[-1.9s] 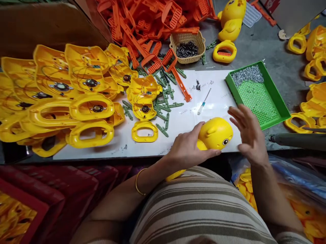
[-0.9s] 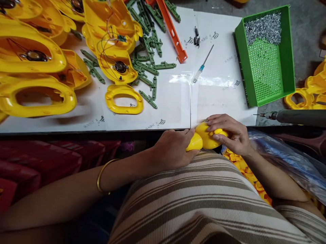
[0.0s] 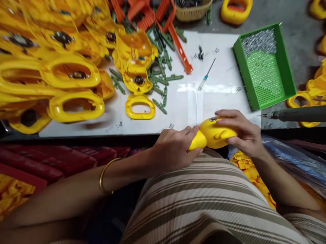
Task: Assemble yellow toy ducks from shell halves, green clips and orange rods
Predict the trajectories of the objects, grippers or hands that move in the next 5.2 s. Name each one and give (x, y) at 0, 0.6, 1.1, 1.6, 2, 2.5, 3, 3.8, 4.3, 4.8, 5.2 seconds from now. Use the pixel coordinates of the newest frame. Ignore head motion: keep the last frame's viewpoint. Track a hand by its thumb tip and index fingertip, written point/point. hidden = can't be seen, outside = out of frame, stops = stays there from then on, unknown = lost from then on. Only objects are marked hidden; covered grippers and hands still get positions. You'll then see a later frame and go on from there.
yellow toy duck with ring handle: (202, 138) (206, 118) (208, 97) (197, 59) (204, 45) (229, 19) (233, 19) (221, 33) (224, 25) (196, 16) (182, 69)
left hand: (200, 148)/(197, 129) (205, 130)/(199, 105) (213, 106)/(199, 101) (188, 47)/(196, 61) (212, 71)/(206, 95) (212, 80)/(203, 89) (229, 72)/(208, 86) (221, 62)/(211, 90) (199, 54)/(205, 74) unknown
right hand: (222, 141)/(216, 123) (218, 133)/(216, 109) (225, 101)/(224, 67) (210, 77)/(203, 96) (217, 63)/(204, 88) (234, 54)/(213, 75) unknown

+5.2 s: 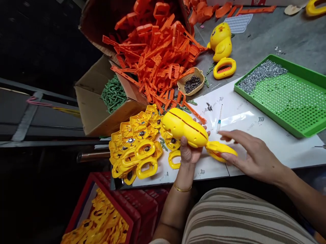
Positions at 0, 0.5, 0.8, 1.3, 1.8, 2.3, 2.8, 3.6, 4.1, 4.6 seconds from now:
yellow toy duck with ring handle: (195, 134) (207, 161) (226, 177) (230, 187) (228, 190) (235, 196) (235, 195) (237, 188) (223, 175) (216, 157)
left hand: (185, 136)/(195, 122) (214, 172)/(212, 149) (196, 196)/(200, 158) (221, 203)/(218, 171) (220, 202)/(219, 174) (230, 223)/(223, 179) (236, 210)/(230, 190) (237, 202)/(222, 185) (226, 187)/(220, 162) (226, 172)/(223, 155)
right hand: (218, 154)/(216, 136) (220, 179)/(213, 155) (242, 194)/(228, 175) (237, 210)/(219, 177) (226, 200)/(218, 182) (236, 219)/(221, 180) (240, 210)/(234, 189) (248, 200)/(238, 175) (244, 186)/(254, 180) (232, 169)/(242, 164)

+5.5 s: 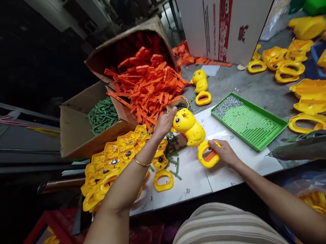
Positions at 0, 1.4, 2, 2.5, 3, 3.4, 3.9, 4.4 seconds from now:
yellow toy duck with ring handle: (193, 133) (196, 83) (206, 147) (213, 161) (215, 167) (206, 171) (188, 178) (191, 187)
left hand: (174, 107)/(179, 119) (183, 100)/(188, 100) (207, 163)/(203, 151) (215, 178)/(208, 169) (217, 181)/(211, 173) (206, 174)/(212, 170) (181, 182)/(191, 168) (195, 199)/(197, 179)

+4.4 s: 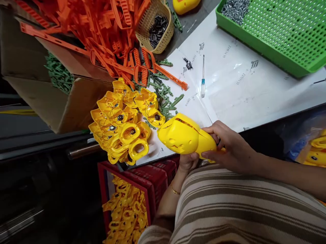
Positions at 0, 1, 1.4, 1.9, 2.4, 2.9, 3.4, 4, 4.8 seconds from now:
yellow toy duck with ring handle: (193, 140) (206, 138) (204, 141) (213, 145) (208, 138) (209, 134) (206, 130) stops
small screwdriver with clear blue handle: (203, 77) (203, 77) (203, 77) (203, 77) (203, 77) (203, 77) (206, 86) (222, 89) (220, 70)
left hand: (197, 153)/(200, 131) (222, 154)/(213, 133) (194, 153)/(187, 116) (225, 158)/(204, 117) (214, 139)/(202, 108) (193, 115)/(197, 105) (186, 110)/(195, 105) (190, 107)/(197, 105) (184, 113)/(194, 107)
right hand: (201, 154)/(201, 136) (199, 141)/(195, 110) (203, 149)/(193, 112) (219, 101)/(199, 110) (207, 94)/(201, 108) (195, 87)/(195, 101) (210, 80)/(208, 82) (213, 98)/(213, 89) (220, 78)/(219, 75)

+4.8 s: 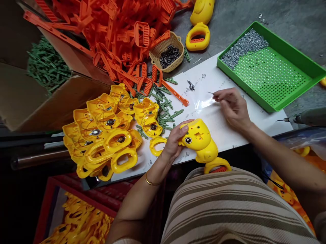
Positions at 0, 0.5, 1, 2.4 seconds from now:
yellow toy duck with ring handle: (204, 144) (210, 148) (208, 141) (209, 169)
left hand: (187, 126)/(194, 121) (211, 142)/(204, 123) (198, 124)/(200, 116) (199, 190)/(202, 154)
right hand: (219, 102)/(218, 100) (214, 115)/(202, 110) (215, 113)/(201, 114) (205, 182)/(205, 159)

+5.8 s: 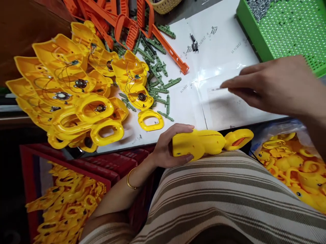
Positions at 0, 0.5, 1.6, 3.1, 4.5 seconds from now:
yellow toy duck with ring handle: (208, 143) (206, 148) (206, 149) (208, 146) (195, 100)
small screwdriver with clear blue handle: (224, 87) (218, 56) stops
left hand: (193, 157)/(194, 133) (195, 163)/(199, 136) (205, 159)/(202, 146) (196, 161)/(199, 131) (186, 79)/(198, 84)
right hand: (231, 91)/(222, 92) (212, 159)/(209, 144) (215, 159)/(209, 151) (212, 160)/(202, 134) (211, 72)/(207, 94)

